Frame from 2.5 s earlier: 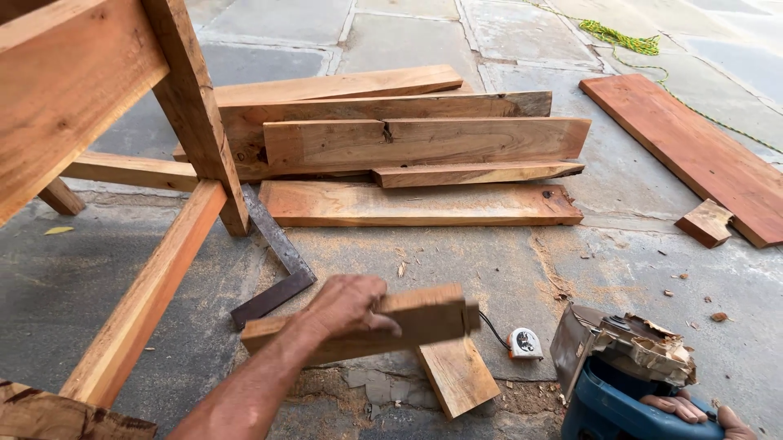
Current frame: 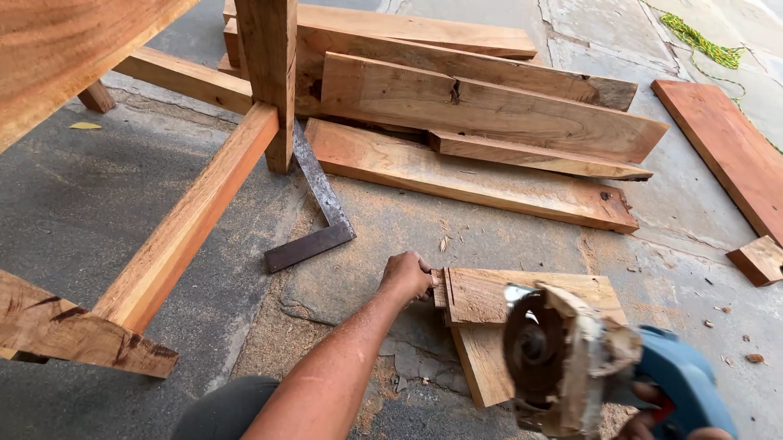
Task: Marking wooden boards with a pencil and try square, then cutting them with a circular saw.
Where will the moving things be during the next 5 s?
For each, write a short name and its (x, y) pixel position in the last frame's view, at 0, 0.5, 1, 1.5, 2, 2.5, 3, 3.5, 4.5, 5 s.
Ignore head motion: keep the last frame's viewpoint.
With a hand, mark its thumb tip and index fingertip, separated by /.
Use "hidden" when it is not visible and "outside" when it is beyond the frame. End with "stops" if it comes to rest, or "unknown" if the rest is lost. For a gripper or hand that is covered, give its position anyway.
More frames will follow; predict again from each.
short wooden board with a notched end: (529, 297) (532, 294) (530, 296) (527, 297) (527, 295) (526, 294) (526, 293) (524, 291) (519, 286) (517, 284)
blue circular saw: hidden (549, 354) (552, 359) (545, 355) (543, 347) (550, 343) (550, 338) (544, 332) (530, 310) (523, 302)

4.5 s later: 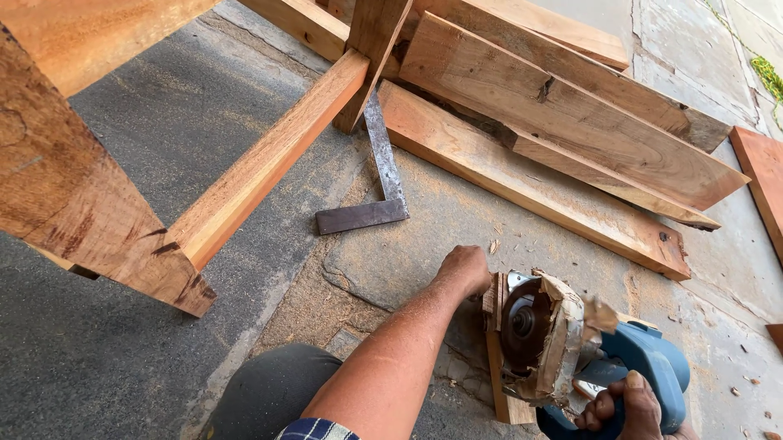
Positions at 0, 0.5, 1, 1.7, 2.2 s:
blue circular saw: (592, 350) (590, 341) (588, 332) (582, 314) (576, 295)
right hand: (637, 373)/(623, 386) (632, 359)/(617, 374) (631, 350)/(616, 359) (625, 321)/(607, 332) (618, 294)/(600, 304)

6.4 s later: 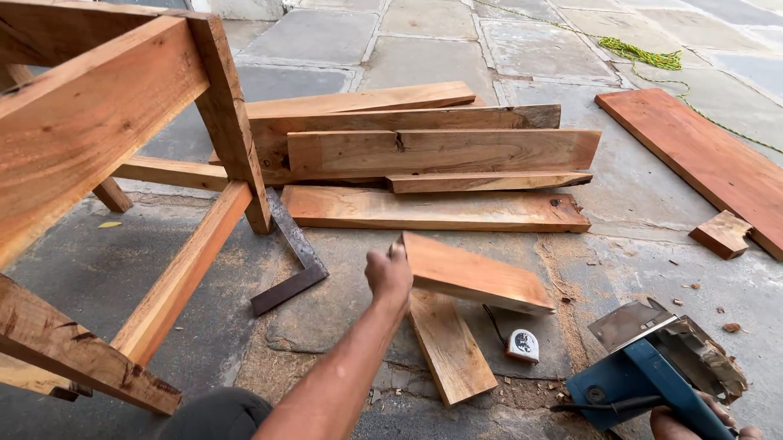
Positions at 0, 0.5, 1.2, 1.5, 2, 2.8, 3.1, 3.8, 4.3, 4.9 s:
short wooden board with a notched end: (471, 273) (470, 306) (471, 309) (477, 303) (477, 303) (473, 301) (472, 301) stops
blue circular saw: hidden (660, 376) (613, 346) (493, 354) (469, 352) (474, 347) (479, 346) (480, 342) (486, 341) (497, 338)
left hand: (398, 248)/(393, 260) (389, 310)/(389, 315) (399, 319)/(396, 318) (402, 317)/(396, 313) (397, 319)/(391, 318) stops

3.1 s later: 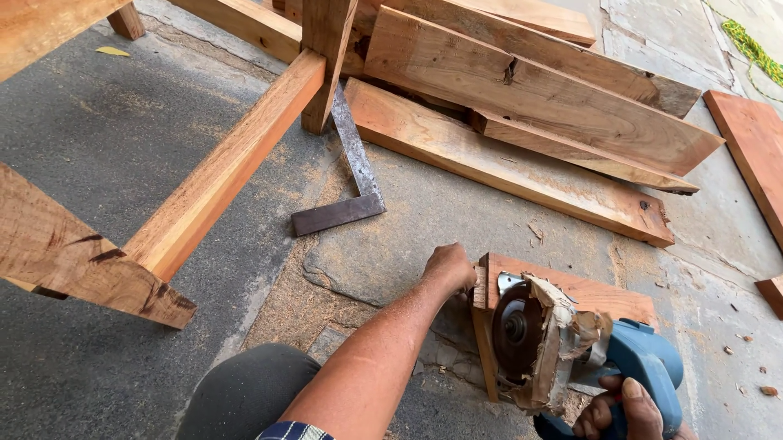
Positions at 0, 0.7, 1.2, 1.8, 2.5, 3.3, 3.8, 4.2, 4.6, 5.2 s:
blue circular saw: (584, 350) (584, 345) (587, 344) (585, 339) (584, 332) (577, 321) (572, 311) (569, 302) (565, 293) (561, 281)
left hand: (471, 280)/(458, 271) (467, 279)/(460, 275) (466, 279)/(461, 274) (467, 277)/(460, 274) (462, 278)/(459, 272) (463, 280)/(458, 267) (461, 273)/(458, 262) stops
right hand: (635, 382)/(615, 382) (632, 374)/(612, 376) (635, 373)/(615, 377) (631, 370)/(611, 376) (631, 358)/(615, 370) (623, 336)/(612, 353) (616, 321)/(609, 336) (612, 310)/(600, 325) (609, 298)/(595, 312) (601, 284)/(590, 300)

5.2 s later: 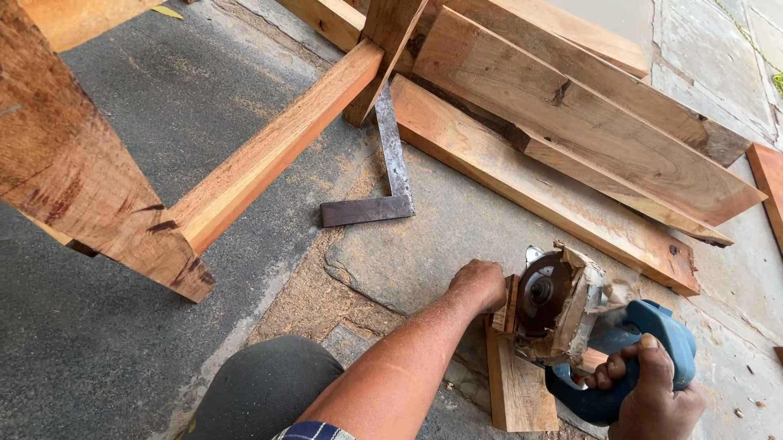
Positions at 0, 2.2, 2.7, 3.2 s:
short wooden board with a notched end: (586, 334) (592, 348) (591, 338) (630, 349)
left hand: (487, 295)/(487, 287) (497, 300)/(486, 298) (502, 287)/(487, 289) (580, 335)/(536, 319)

